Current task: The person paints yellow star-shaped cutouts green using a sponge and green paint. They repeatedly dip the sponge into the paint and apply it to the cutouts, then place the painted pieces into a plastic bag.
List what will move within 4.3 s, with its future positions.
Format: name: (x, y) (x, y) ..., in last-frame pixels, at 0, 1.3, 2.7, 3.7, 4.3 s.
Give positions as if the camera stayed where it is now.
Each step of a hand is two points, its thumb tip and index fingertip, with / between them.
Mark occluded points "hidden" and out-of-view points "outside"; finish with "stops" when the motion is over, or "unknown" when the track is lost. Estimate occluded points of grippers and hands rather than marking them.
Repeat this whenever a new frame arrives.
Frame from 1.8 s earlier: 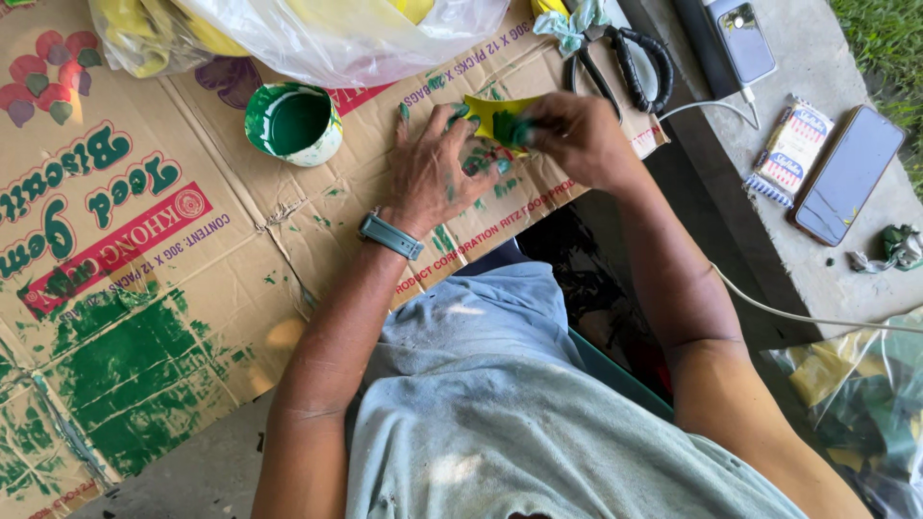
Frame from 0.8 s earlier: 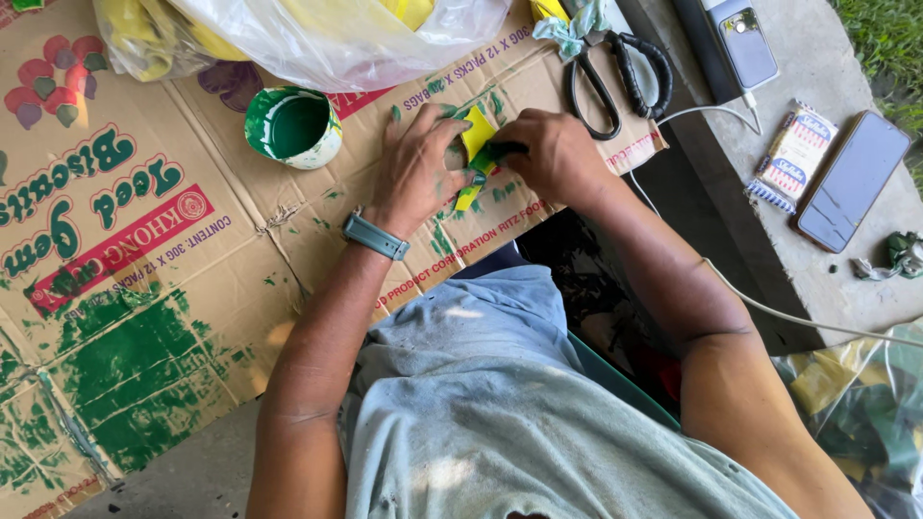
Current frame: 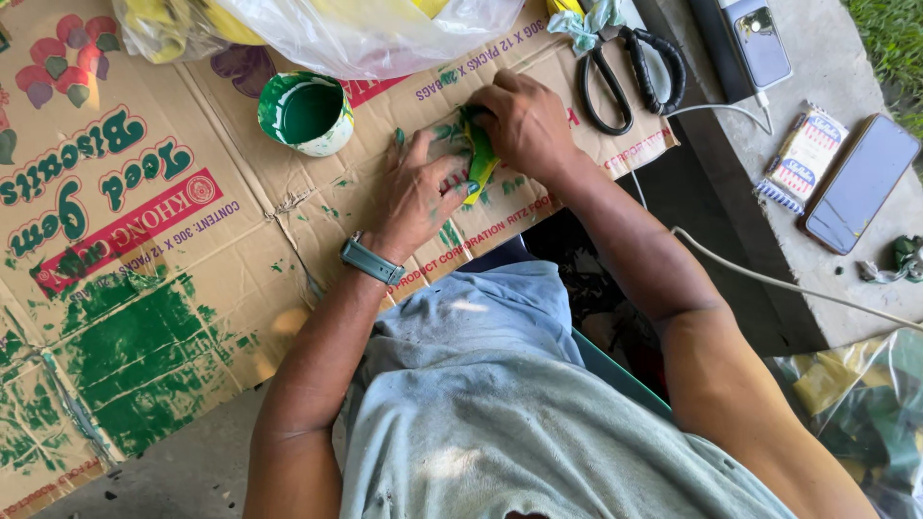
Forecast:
green paint-soaked sponge: (473, 118) (467, 123) (492, 144) (492, 150) (474, 118)
left hand: (468, 192)/(465, 162) (471, 189)/(469, 158) (461, 181)/(483, 169) (463, 183)/(486, 169) (458, 187)/(477, 169)
right hand: (480, 127)/(477, 113) (481, 133)/(464, 114) (505, 158)/(498, 147) (506, 153)/(497, 137) (483, 132)/(480, 116)

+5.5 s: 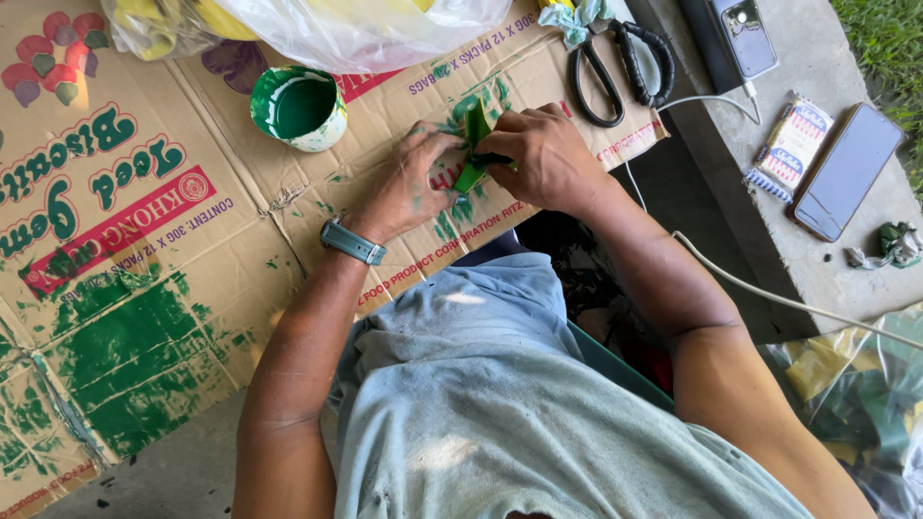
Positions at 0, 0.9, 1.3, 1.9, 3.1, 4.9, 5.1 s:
yellow cutout painted green: (475, 147) (491, 145) (492, 153) (499, 138) (502, 150) outside outside
green paint-soaked sponge: (485, 159) (505, 166) (503, 115) (470, 187) (535, 192) (443, 127) (381, 96)
left hand: (455, 195)/(461, 142) (453, 198)/(466, 170) (455, 194)/(468, 166) (444, 185)/(482, 132) (451, 187)/(479, 140) outside (29, 63)/(17, 38)
right hand: (487, 171)/(483, 153) (501, 182)/(495, 154) (499, 129)/(503, 114) (483, 208)/(470, 190) (545, 196)/(528, 186) (466, 151)/(467, 129) (384, 120)/(381, 92)

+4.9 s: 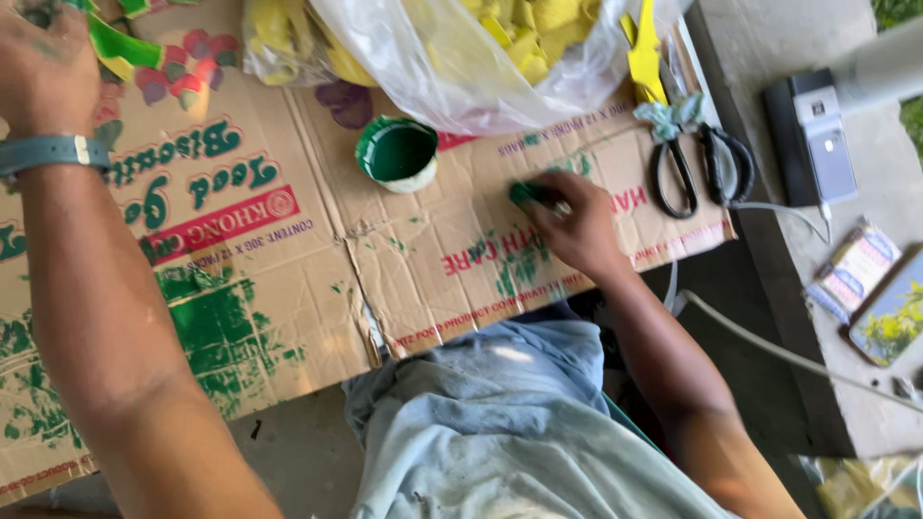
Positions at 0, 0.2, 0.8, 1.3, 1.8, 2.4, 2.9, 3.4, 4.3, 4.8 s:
yellow cutout painted green: (645, 61) (645, 61) (644, 83) (700, 121) (593, 169) (611, 166) (600, 168) (574, 182) (579, 187) (579, 214)
green paint-soaked sponge: (526, 193) (475, 158) stops
light blue rag: (669, 115) (669, 115) (681, 97) (671, 165) (651, 200) (608, 173) (639, 176) (549, 216) (655, 142) (632, 170)
left hand: (70, 12)/outside (174, 77)/(172, 55) (618, 69)/(635, 61) (633, 119)/(648, 111) (555, 231)/(568, 192) (525, 210)/(539, 184) (501, 204)/(523, 176) (523, 250)/(523, 242) (528, 239)/(543, 220) (543, 179)/(559, 164)
right hand: (532, 209)/(536, 189) (463, 168)/(467, 143) (686, 94)/(693, 80) (675, 162)/(669, 150) (660, 201)/(662, 184) (600, 205)/(595, 179) (631, 196)/(635, 174) (559, 226)/(552, 204) (632, 163)/(625, 150) (635, 186)/(638, 169)

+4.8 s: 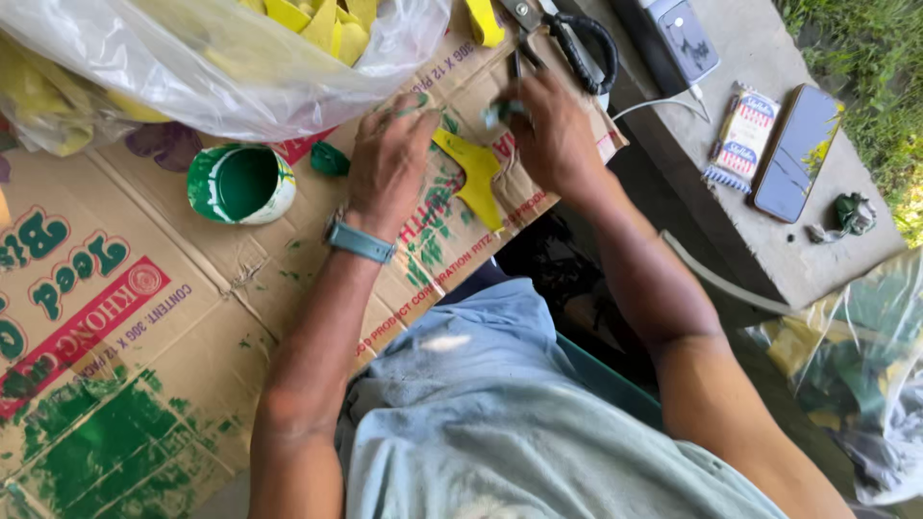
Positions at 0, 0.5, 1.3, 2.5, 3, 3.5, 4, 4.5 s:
yellow cutout painted green: (473, 173) (463, 159) (451, 164) (452, 165) (448, 175) (439, 193) (455, 163) (445, 189)
light blue rag: (502, 112) (482, 174) hidden hidden hidden hidden hidden (431, 231)
left hand: (423, 151)/(432, 130) (442, 212)/(453, 193) (440, 222)/(446, 199) (438, 220)/(441, 198) (431, 218)/(433, 202) (414, 233)/(415, 220) (403, 194)/(421, 179) (411, 237)/(405, 198)
right hand: (518, 126)/(514, 108) (501, 191)/(489, 168) (456, 142)/(444, 129) (469, 172)/(456, 160) (476, 153)/(463, 147) (445, 189)/(440, 175) (433, 228)/(420, 219) (455, 252)/(439, 243)

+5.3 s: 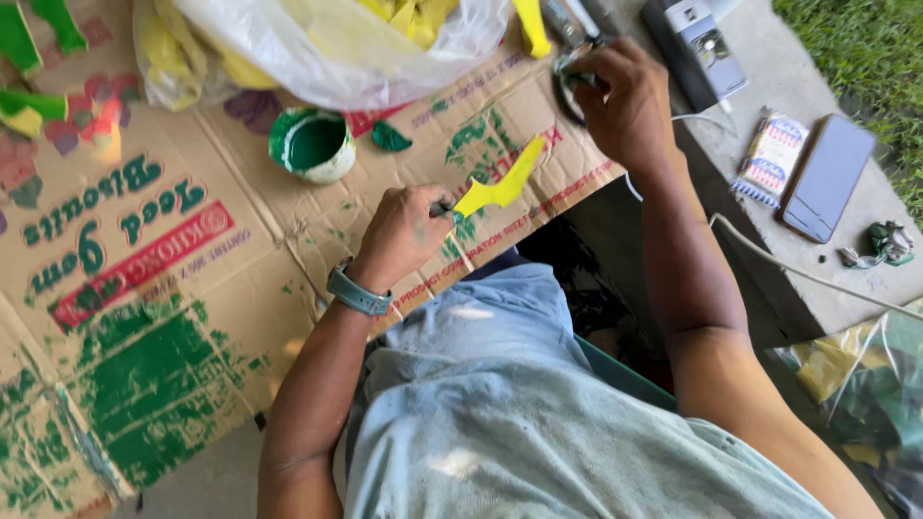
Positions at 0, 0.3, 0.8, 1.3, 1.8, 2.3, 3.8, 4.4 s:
yellow cutout painted green: (498, 186) (497, 220) (481, 173) (464, 175) (463, 135) (460, 171) (463, 157) (465, 138)
green paint-soaked sponge: (389, 137) (389, 137) (389, 137) (378, 125) (305, 129) (324, 118) (472, 137) (450, 191)
light blue rag: (575, 75) (550, 71) (534, 65) stops
left hand: (453, 216)/(450, 207) (444, 240)/(445, 227) (457, 223)/(449, 208) (461, 220)/(457, 216) (467, 217)/(458, 202) (465, 217)/(457, 203) (452, 223)/(453, 204) (431, 217)/(427, 208)
right hand: (580, 83)/(572, 68) (564, 92)/(554, 73) (476, 117)/(471, 94) (390, 132)/(366, 110) (320, 116)/(297, 107) (340, 117)/(329, 99) (477, 144)/(469, 133) (458, 197)/(446, 182)

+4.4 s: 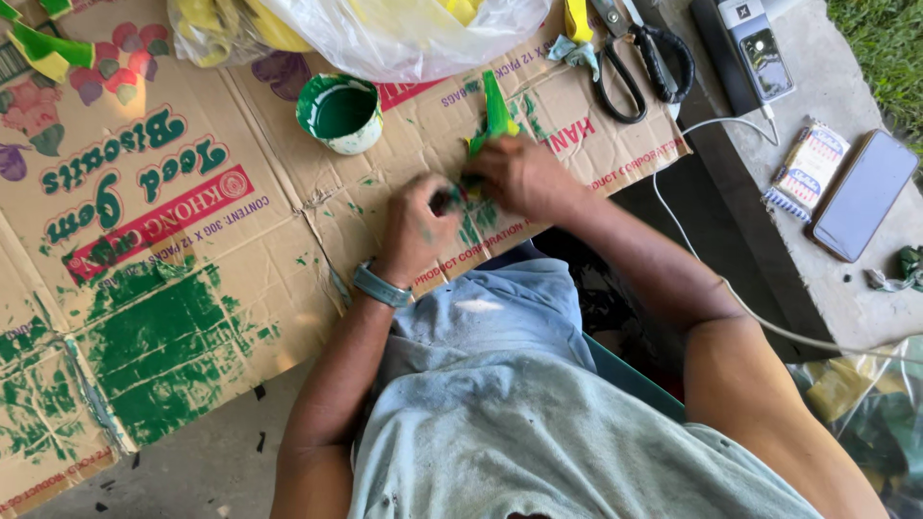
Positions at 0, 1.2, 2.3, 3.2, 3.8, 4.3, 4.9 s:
yellow cutout painted green: (493, 123) (477, 152) (484, 136) (490, 139) (487, 145) (501, 141) (503, 142)
green paint-soaked sponge: (473, 176) (474, 128) (506, 132) (482, 274) (484, 93) (503, 60) (545, 212)
left hand: (451, 201)/(447, 191) (465, 197)/(457, 185) (463, 193)/(458, 172) (447, 187)/(437, 169) (470, 196)/(459, 193) stops
right hand: (480, 183)/(469, 166) (476, 147)/(468, 133) (509, 126)/(501, 116) (492, 285)/(475, 275) (493, 97)/(482, 82) (511, 57)/(501, 44) (556, 216)/(540, 205)

